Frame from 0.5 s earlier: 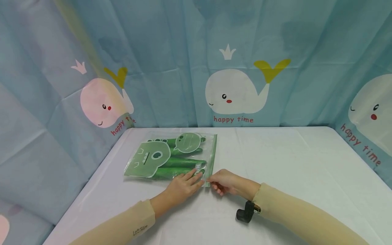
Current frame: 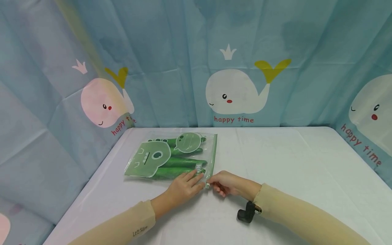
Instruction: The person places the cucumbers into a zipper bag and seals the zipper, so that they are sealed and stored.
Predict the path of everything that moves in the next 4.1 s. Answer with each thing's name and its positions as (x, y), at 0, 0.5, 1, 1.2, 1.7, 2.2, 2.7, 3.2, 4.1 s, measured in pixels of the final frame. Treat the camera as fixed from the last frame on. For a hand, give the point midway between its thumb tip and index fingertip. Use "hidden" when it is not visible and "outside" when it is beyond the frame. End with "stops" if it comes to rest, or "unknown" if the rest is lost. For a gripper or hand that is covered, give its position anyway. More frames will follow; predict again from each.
small white zipper slider: (208, 185) (207, 185) (208, 183) (208, 182) (206, 183) (206, 182) (210, 171) (210, 169) (212, 159)
right hand: (206, 187) (204, 186) (207, 185) (206, 184) (205, 183) (204, 182) (208, 172) (207, 171) (210, 161)

